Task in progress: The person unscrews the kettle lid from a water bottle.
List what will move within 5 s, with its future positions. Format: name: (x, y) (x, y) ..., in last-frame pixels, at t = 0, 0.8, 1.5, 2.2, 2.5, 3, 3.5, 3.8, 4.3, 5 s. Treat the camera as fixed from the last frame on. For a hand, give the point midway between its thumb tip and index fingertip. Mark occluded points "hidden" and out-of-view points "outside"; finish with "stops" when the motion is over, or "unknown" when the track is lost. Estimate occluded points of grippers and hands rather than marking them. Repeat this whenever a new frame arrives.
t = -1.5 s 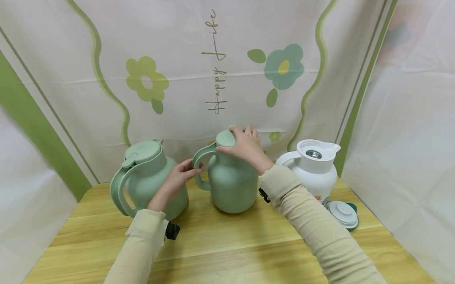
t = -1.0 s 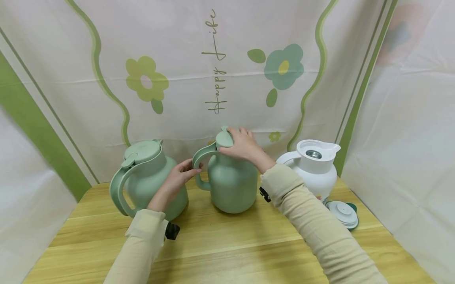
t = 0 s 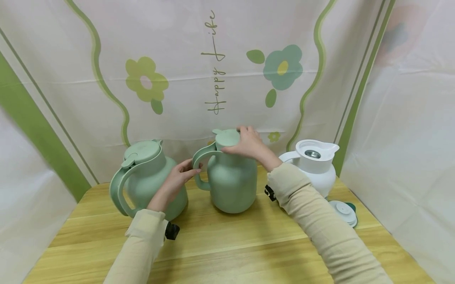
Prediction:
right hand: (230, 138) (225, 139) (225, 139) (225, 137) (226, 138) (222, 137) (224, 137) (225, 136) (229, 131) (231, 126)

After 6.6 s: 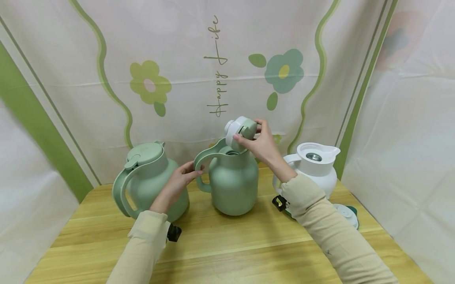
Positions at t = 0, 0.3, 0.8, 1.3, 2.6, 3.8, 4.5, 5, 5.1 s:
green kettle lid with white stopper: (240, 132) (241, 133) (244, 135) (249, 137) (258, 147) (260, 163) (256, 170) (256, 176) (256, 176)
right hand: (244, 128) (244, 130) (251, 132) (255, 135) (266, 144) (268, 162) (265, 169) (264, 176) (264, 176)

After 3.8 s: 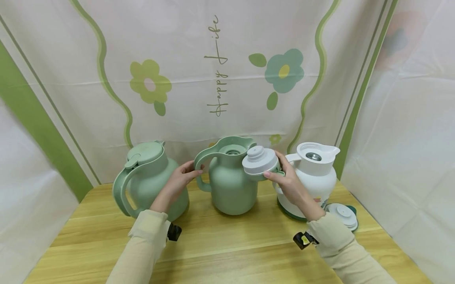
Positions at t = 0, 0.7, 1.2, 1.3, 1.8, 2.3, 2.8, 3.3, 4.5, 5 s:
green kettle lid with white stopper: (260, 163) (256, 169) (256, 175) (256, 175) (257, 180) (258, 187) (258, 196) (258, 204) (262, 215) (264, 216)
right hand: (268, 161) (265, 169) (264, 175) (264, 175) (265, 180) (263, 186) (264, 195) (262, 204) (267, 217) (269, 217)

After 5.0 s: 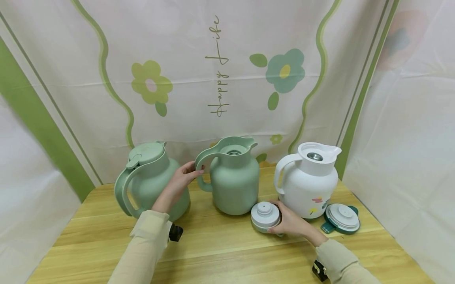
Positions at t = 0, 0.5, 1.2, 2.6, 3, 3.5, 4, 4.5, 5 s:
left hand: (203, 168) (203, 168) (202, 167) (167, 180) (123, 172) (112, 176) (129, 183) stops
right hand: (270, 217) (271, 218) (271, 218) (253, 198) (235, 196) (212, 188) (201, 177) (186, 167) (183, 165)

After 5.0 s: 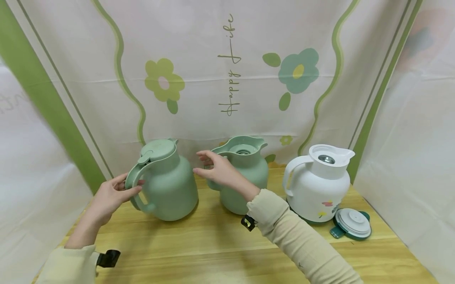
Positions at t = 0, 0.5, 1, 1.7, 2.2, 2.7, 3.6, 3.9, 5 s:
green thermos kettle: (168, 184) (170, 187) (171, 191) (172, 194) (171, 195) (172, 195) (172, 194) (172, 194) (175, 197)
green kettle lid with thumb lever: (157, 150) (161, 152) (162, 155) (163, 157) stops
right hand: (193, 162) (185, 157) (179, 156) (167, 158) (162, 157) (161, 157) (162, 157) (162, 156) (161, 159)

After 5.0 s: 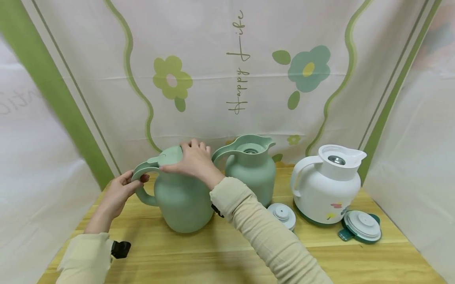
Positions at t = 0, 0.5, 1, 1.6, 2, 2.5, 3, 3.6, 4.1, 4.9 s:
right hand: (169, 157) (169, 156) (169, 157) (164, 158) (164, 157) (165, 155) (164, 156) (158, 161) stops

